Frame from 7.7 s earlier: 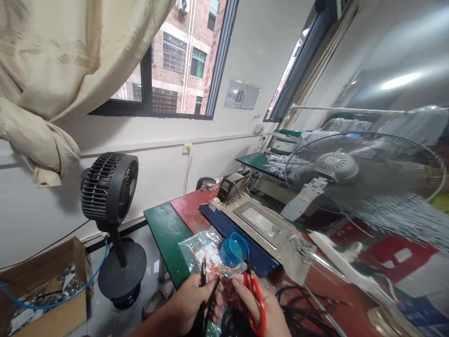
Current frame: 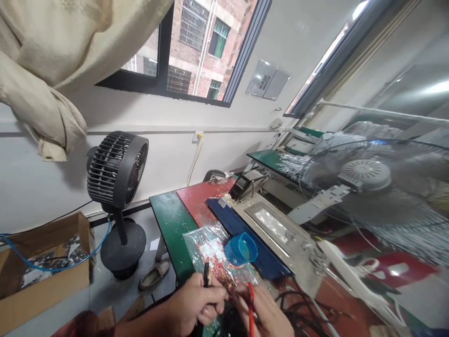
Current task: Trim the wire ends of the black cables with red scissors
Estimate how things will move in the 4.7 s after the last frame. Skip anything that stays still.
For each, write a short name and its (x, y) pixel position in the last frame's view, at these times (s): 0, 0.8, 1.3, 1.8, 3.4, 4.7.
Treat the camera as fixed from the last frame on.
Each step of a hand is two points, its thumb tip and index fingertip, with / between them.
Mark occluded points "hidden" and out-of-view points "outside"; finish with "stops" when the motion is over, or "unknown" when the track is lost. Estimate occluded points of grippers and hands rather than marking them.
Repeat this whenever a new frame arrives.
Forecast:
red-handled scissors: (251, 307) (259, 303) (268, 302) (264, 300) hidden (248, 307)
left hand: (227, 292)/(220, 295) (232, 285)/(219, 290) (232, 291)/(222, 293) (230, 283)/(225, 305) (227, 276)/(223, 310) (228, 280)/(228, 301)
right hand: (239, 300)/(234, 294) (234, 297)/(234, 295) (245, 289)/(245, 309) (242, 293)/(232, 290) unknown

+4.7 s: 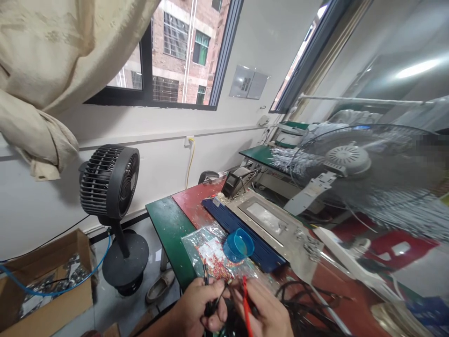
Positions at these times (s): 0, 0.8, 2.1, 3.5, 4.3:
red-handled scissors: (246, 301) (247, 301) (256, 297) (245, 299) (257, 298)
left hand: (224, 277)/(227, 298) (224, 274)/(223, 312) (229, 281)/(228, 306) (220, 281)/(218, 307) (230, 288)/(229, 295)
right hand: (237, 297)/(234, 298) (244, 301)/(233, 284) (233, 287)/(237, 303) (241, 300)/(232, 285) (236, 286)/(244, 314)

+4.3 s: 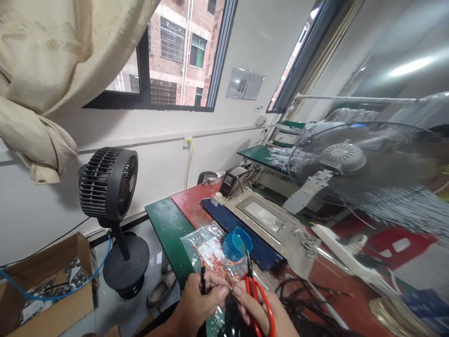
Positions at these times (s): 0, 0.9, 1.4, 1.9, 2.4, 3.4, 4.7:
red-handled scissors: (255, 295) hidden hidden (253, 288) (251, 291) (252, 302) (249, 302)
black cables with stripped ends: (205, 291) (196, 283) (196, 281) (203, 286) (209, 293) (216, 295) (217, 290)
left hand: (228, 285)/(228, 293) (218, 270)/(216, 273) (217, 275)/(218, 278) (227, 281)/(224, 282) (232, 291)/(228, 293) (231, 287)/(226, 303) (231, 286)/(224, 306)

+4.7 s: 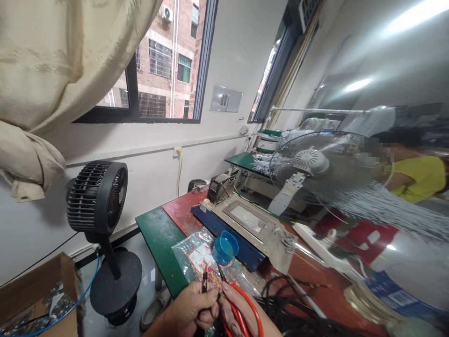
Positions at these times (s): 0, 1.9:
red-handled scissors: (234, 301) (253, 284)
black cables with stripped ends: (206, 294) (193, 275)
left hand: (218, 287)/(213, 310) (201, 274)/(201, 285)
right hand: (224, 279)/(225, 319) (242, 268)/(236, 270)

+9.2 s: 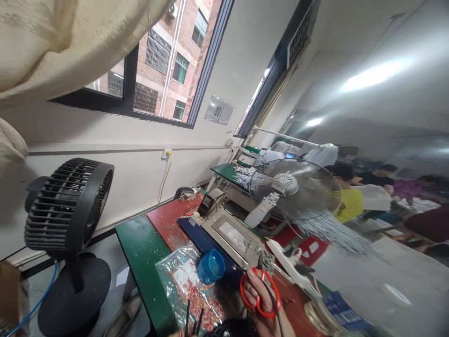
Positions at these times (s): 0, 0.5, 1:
red-handled scissors: (260, 287) (237, 279) (226, 300)
right hand: (249, 277)/(257, 287) (228, 273)/(228, 274) (212, 290)/(211, 293)

